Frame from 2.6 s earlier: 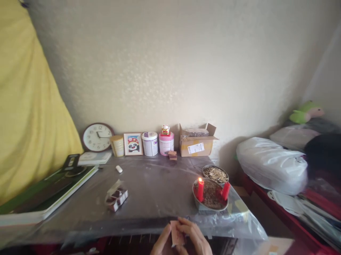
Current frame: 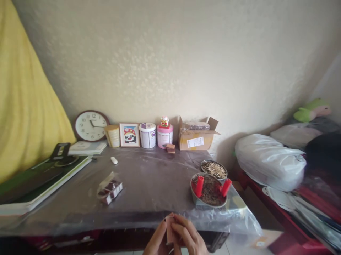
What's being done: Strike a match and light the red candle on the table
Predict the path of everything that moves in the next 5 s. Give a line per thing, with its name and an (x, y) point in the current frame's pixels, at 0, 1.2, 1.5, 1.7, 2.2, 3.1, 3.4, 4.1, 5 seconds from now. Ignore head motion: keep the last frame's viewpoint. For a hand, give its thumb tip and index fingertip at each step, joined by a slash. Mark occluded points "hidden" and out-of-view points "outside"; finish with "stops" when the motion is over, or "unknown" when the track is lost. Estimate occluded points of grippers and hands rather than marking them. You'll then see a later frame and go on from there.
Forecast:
small brown matchbox: (170, 230) (174, 228) (173, 226) (173, 228) (177, 242) (179, 247) (179, 243) (178, 242) (173, 230)
left hand: (165, 220)/(174, 216) (166, 221)/(176, 212) (167, 220)/(177, 212) (168, 220)/(175, 211) (176, 225)/(187, 229) (177, 228)/(184, 226) (174, 226)/(182, 222) (173, 227)/(181, 221) (166, 221)/(171, 213)
right hand: (178, 239)/(171, 227) (181, 241)/(175, 223) (180, 238)/(174, 220) (177, 240)/(175, 223) (188, 230)/(183, 233) (188, 237)/(189, 246) (190, 234)/(190, 244) (193, 232)/(193, 232) (178, 242)/(178, 216)

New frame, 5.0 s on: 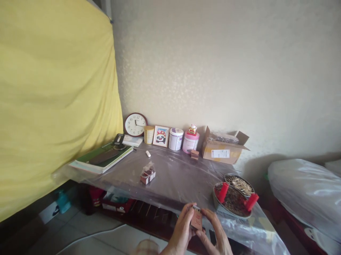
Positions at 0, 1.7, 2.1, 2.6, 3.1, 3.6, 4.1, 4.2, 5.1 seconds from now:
small brown matchbox: (197, 219) (201, 218) (197, 224) (201, 224) (194, 224) (207, 227) (206, 227) (199, 224) (179, 223)
wooden matchstick: hidden hidden (205, 222) (220, 225) (239, 216) (218, 223) (232, 222) (236, 215) (244, 201)
left hand: (193, 208)/(196, 205) (200, 214)/(200, 214) (197, 220)/(197, 220) (200, 222)/(202, 221) (191, 222)/(193, 221) (202, 226)/(204, 225) (203, 223)/(206, 222) (198, 223)/(199, 223) (173, 223)/(174, 218)

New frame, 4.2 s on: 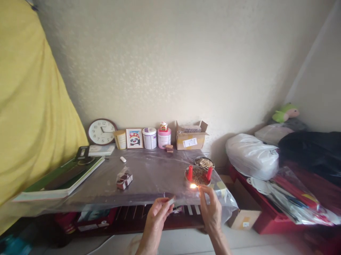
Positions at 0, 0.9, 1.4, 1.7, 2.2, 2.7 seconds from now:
small brown matchbox: (169, 203) (157, 209) stops
wooden matchstick: (196, 186) (201, 175) (196, 169) (195, 168) stops
left hand: (168, 203)/(170, 202) (151, 211)/(153, 207) stops
right hand: (201, 192)/(199, 191) (206, 177)/(205, 177) (201, 171)/(200, 171) (200, 169)/(199, 170) (198, 168)/(197, 169) (197, 168)/(196, 169)

